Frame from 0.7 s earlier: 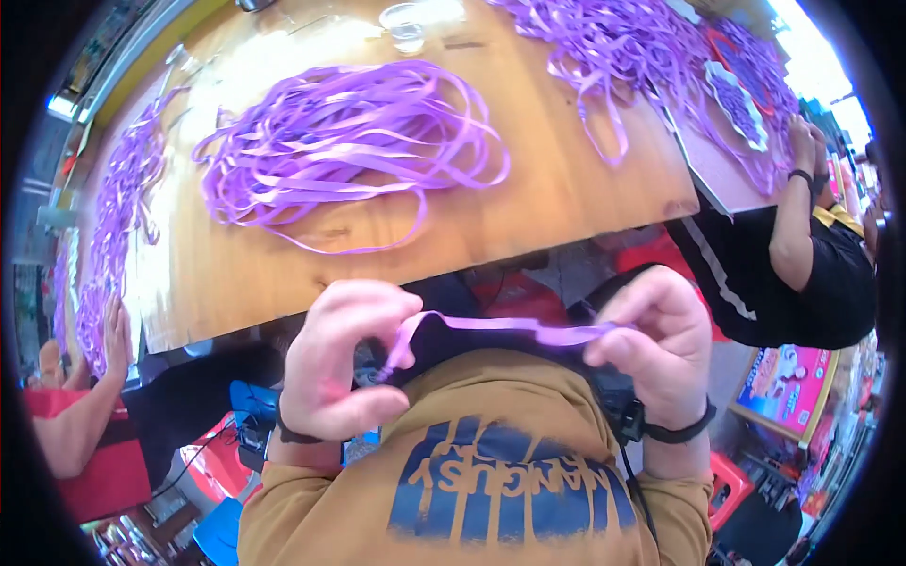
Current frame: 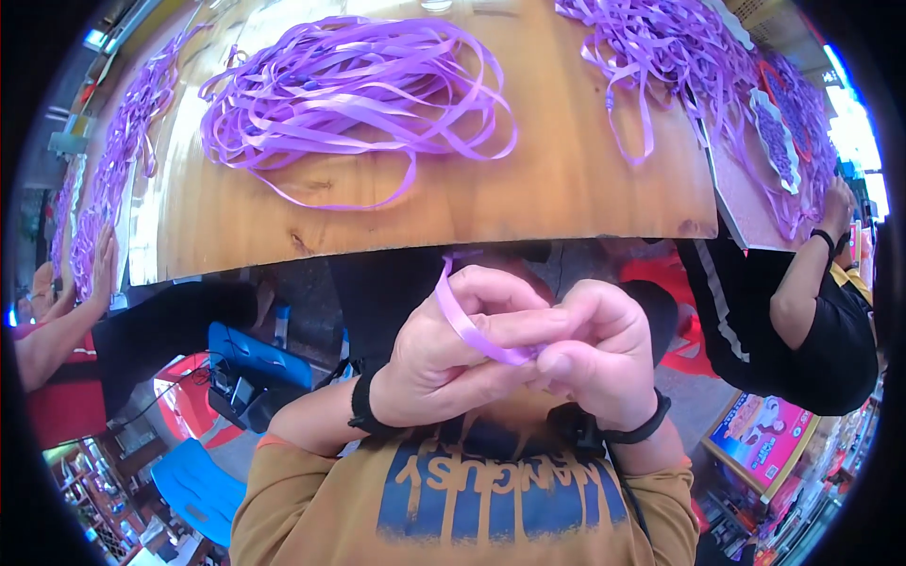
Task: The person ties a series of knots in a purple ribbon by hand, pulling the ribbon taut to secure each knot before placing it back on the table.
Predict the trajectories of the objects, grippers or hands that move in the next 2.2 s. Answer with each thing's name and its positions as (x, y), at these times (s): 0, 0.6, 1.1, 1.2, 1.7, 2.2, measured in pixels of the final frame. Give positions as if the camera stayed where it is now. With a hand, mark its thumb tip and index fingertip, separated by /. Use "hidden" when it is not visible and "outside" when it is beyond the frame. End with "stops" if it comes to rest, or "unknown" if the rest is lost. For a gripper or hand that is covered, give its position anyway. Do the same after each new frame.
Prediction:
single purple ribbon: (473, 335) (392, 260) (424, 268) (438, 276) (469, 313) (456, 299)
left hand: (527, 371)/(556, 320) (129, 258)/(143, 250) (120, 275)/(136, 275) (132, 255)/(148, 257) (186, 250)/(195, 214) (181, 272)/(192, 243)
right hand: (551, 364)/(559, 340) (759, 295)/(751, 301) (757, 276)/(744, 261) (764, 287)/(754, 271) (741, 276)/(732, 294) (718, 294)/(720, 281)

